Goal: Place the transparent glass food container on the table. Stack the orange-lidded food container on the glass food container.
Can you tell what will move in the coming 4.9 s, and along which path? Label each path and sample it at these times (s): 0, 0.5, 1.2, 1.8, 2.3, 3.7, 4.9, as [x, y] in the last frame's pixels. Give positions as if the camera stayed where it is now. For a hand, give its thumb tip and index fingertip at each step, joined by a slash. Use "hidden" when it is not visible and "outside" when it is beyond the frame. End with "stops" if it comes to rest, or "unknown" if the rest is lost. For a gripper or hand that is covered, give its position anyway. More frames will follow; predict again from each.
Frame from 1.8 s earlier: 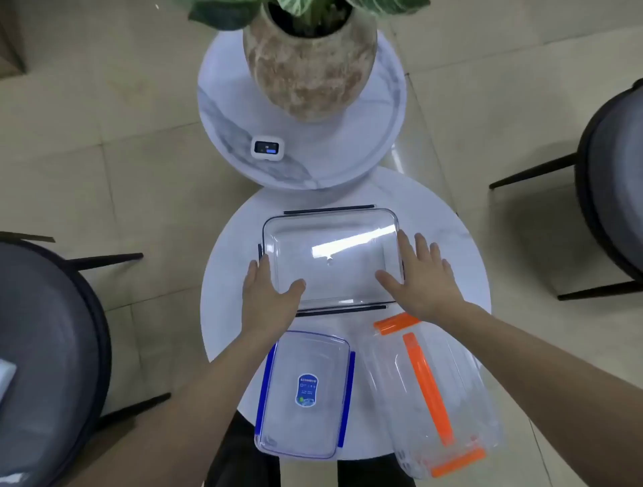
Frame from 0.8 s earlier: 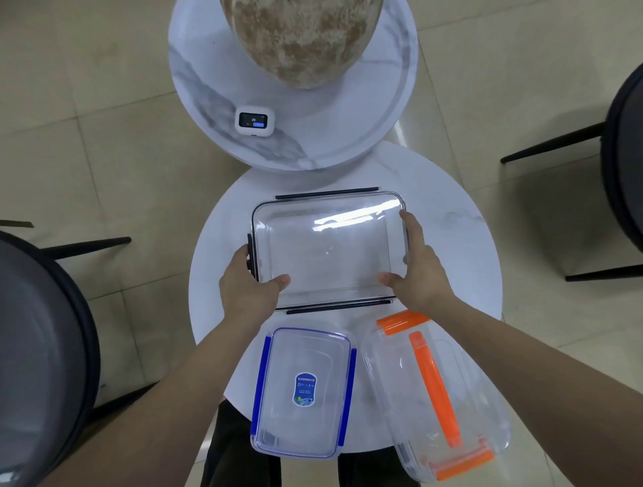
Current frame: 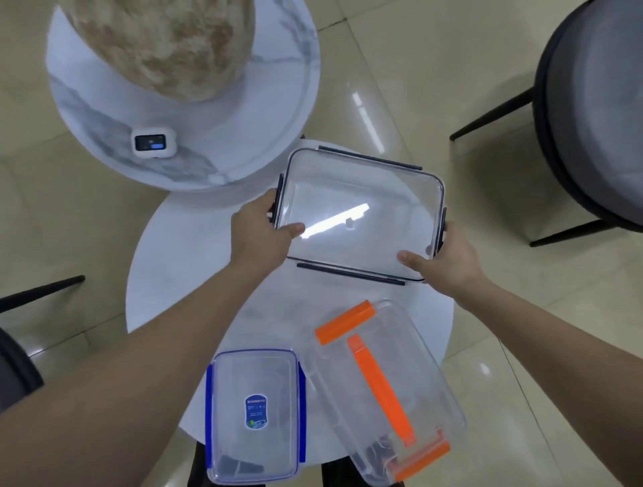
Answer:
clear glass container with black clips: [360, 215] [374, 204] [376, 200] [377, 201] stops
left hand: [301, 230]/[293, 199] [313, 192]/[302, 158] [316, 184]/[309, 169] [317, 182]/[310, 168] [319, 181]/[301, 159] [323, 365]/[310, 347] [316, 368]/[305, 346]
right hand: [399, 253]/[432, 233] [386, 252]/[421, 249] [392, 250]/[429, 249] [393, 250]/[428, 248] [388, 255]/[415, 255] [432, 410]/[428, 402] [432, 406]/[434, 398]

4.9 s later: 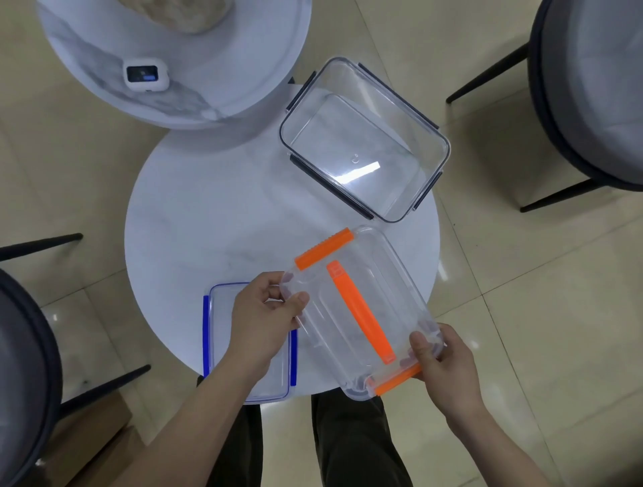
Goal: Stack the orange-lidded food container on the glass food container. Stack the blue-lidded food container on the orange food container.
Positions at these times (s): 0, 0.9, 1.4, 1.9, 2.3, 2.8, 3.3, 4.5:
clear container with orange handle and clips: [362, 311] [377, 244] [380, 176] [389, 97] [387, 100] [387, 99] [386, 101] [393, 98]
left hand: [305, 292]/[295, 274] [283, 250]/[262, 227] [289, 169]/[271, 156] [322, 87]/[286, 90] [326, 93]/[290, 98] [328, 91]/[286, 91] [328, 91]/[286, 92] [205, 303]/[198, 302]
right hand: [413, 331]/[416, 327] [456, 292]/[455, 249] [442, 221]/[432, 217] [443, 139]/[430, 160] [435, 137]/[431, 166] [429, 135]/[440, 153] [433, 134]/[441, 153] [358, 314]/[359, 304]

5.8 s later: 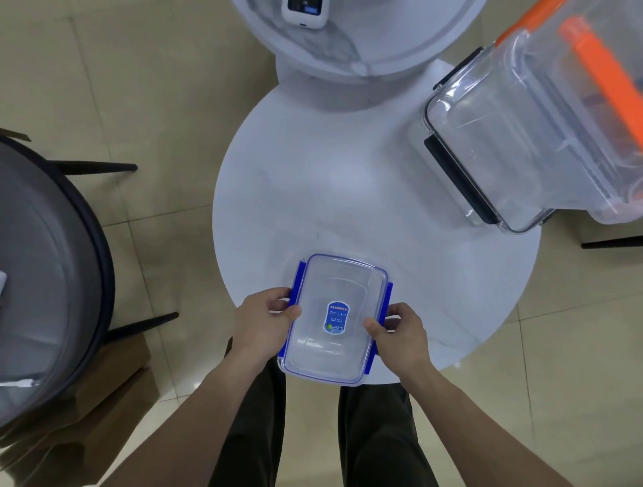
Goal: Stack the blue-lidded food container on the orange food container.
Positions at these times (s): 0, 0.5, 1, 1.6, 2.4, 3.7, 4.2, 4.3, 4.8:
clear container with blue-clip lid: [336, 319] [359, 317] [402, 292] [493, 231] outside outside outside stops
left hand: [300, 303]/[291, 288] [326, 305]/[308, 291] [369, 290]/[338, 262] [428, 242]/[399, 209] outside/[566, 129] outside/[614, 11] outside/[613, 1] outside outside/[622, 2]
right hand: [365, 316]/[380, 309] [392, 309]/[405, 302] [447, 289]/[452, 273] [578, 263]/[603, 207] outside outside outside outside outside

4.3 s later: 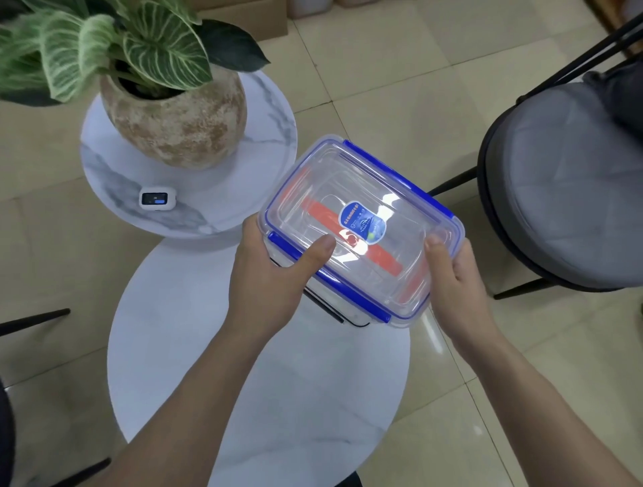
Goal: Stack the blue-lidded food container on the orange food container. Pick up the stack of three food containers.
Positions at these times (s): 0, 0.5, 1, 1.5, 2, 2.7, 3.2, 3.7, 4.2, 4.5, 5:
clear glass container with black clips: [343, 266] [343, 266] [343, 266] [343, 266] [343, 266] [341, 259] [341, 258] [343, 250] [338, 236] stops
clear container with orange handle and clips: [354, 239] [354, 239] [354, 239] [354, 239] [354, 239] [355, 236] [360, 236] [366, 229] [359, 211] stops
clear container with blue-clip lid: [363, 227] [362, 226] [363, 224] [368, 220] [368, 220] [377, 218] [384, 220] [391, 211] [383, 190] stops
left hand: [328, 239]/[287, 208] [325, 241]/[287, 209] [326, 240]/[289, 214] [278, 263]/[257, 241] [276, 293]/[251, 276] [303, 270]/[274, 235] [300, 272]/[270, 231] [300, 265]/[271, 227] [302, 253]/[267, 220] stops
right hand: [431, 236]/[425, 220] [426, 239]/[425, 221] [431, 236]/[417, 225] [457, 277]/[441, 266] [369, 332]/[398, 320] [337, 302]/[369, 294] [339, 302]/[375, 298] [339, 292]/[378, 292] [338, 277]/[373, 280] [340, 283]/[371, 280] [341, 285]/[368, 282]

